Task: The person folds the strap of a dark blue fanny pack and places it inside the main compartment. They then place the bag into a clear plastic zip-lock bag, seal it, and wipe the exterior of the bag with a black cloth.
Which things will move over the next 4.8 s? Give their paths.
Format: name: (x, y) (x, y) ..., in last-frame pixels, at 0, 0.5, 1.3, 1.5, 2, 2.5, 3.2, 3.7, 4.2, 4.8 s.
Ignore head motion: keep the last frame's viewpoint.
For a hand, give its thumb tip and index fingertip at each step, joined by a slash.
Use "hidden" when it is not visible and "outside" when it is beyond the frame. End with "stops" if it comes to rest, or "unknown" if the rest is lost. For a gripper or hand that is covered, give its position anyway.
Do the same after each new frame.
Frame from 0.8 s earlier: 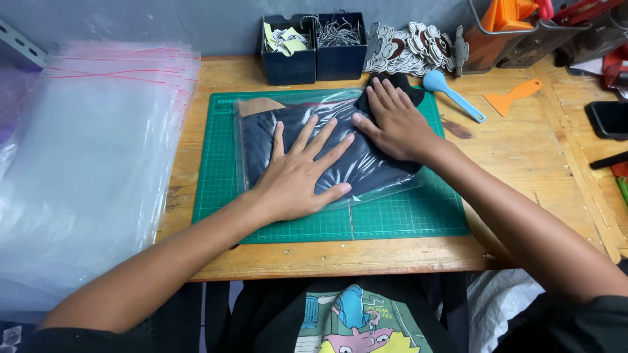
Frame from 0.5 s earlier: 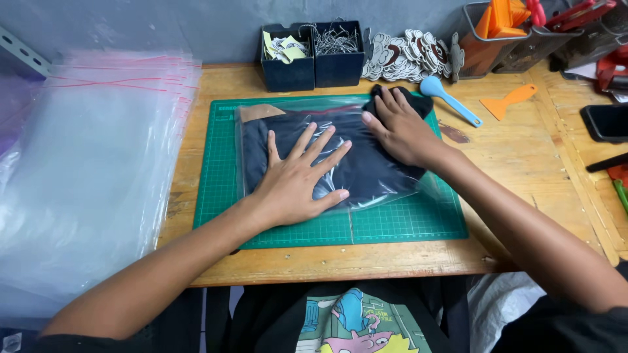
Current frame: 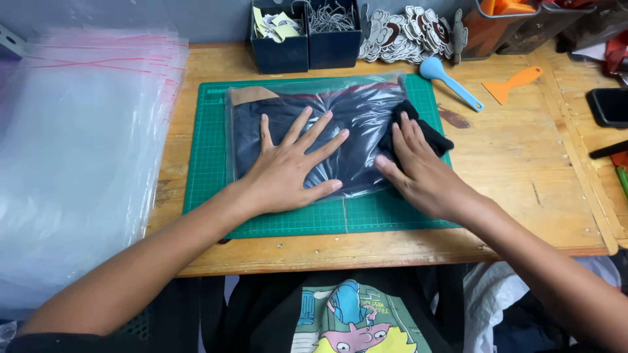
dark blue fanny pack in clear zip-lock bag: (319, 140) (320, 140) (320, 142) (320, 141) (315, 134) (303, 141) (315, 139) (319, 144) (321, 143) (314, 148)
black cloth: (417, 135) (404, 95) (464, 142) (396, 133) (317, 100) (365, 89) (294, 116) (367, 92) (270, 119) (333, 105)
left hand: (339, 185)/(348, 135) (338, 183)/(344, 133) (334, 186)/(342, 133) (334, 179)/(339, 121) (336, 192)/(302, 94) (324, 183)/(297, 114) (296, 180)/(251, 95) (299, 184)/(262, 110) (299, 174)/(245, 87) (299, 178)/(257, 96)
right hand: (374, 162)/(395, 130) (365, 119)/(382, 90) (480, 148)/(461, 126) (393, 192)/(376, 152) (292, 145)/(284, 117) (338, 123)/(346, 86) (265, 149)/(259, 117) (372, 101)/(362, 94) (273, 130)/(268, 131) (343, 112)/(341, 107)

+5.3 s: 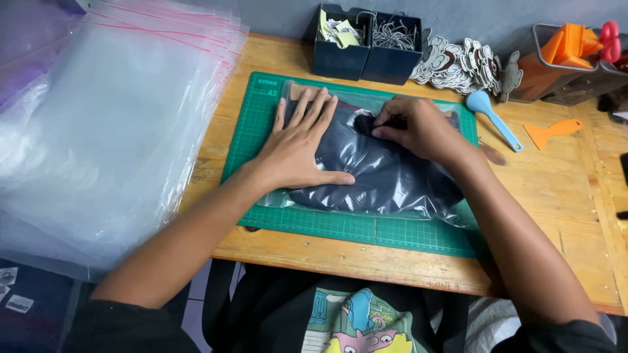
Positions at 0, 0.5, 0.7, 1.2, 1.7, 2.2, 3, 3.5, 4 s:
dark blue fanny pack in clear zip-lock bag: (369, 155) (370, 156) (370, 155) (371, 153) (370, 155) (362, 158) (344, 99) (379, 97) (357, 122)
black cloth: (371, 125) (400, 100) (414, 85) (351, 114) (430, 113) (454, 118) (487, 145) stops
left hand: (355, 185)/(336, 98) (353, 186)/(334, 96) (353, 180)/(324, 85) (344, 176)/(307, 79) (350, 180)/(321, 95) (341, 171)/(311, 97) (207, 44)/(233, 40) (282, 74)/(266, 45) (276, 62)/(248, 27)
right hand: (373, 136)/(375, 124) (404, 105)/(409, 101) (411, 80)/(416, 77) (316, 148)/(311, 112) (411, 138)/(433, 111) (446, 123)/(459, 115) (372, 73)/(346, 69) (581, 65)/(485, 73) (427, 142)/(429, 140)

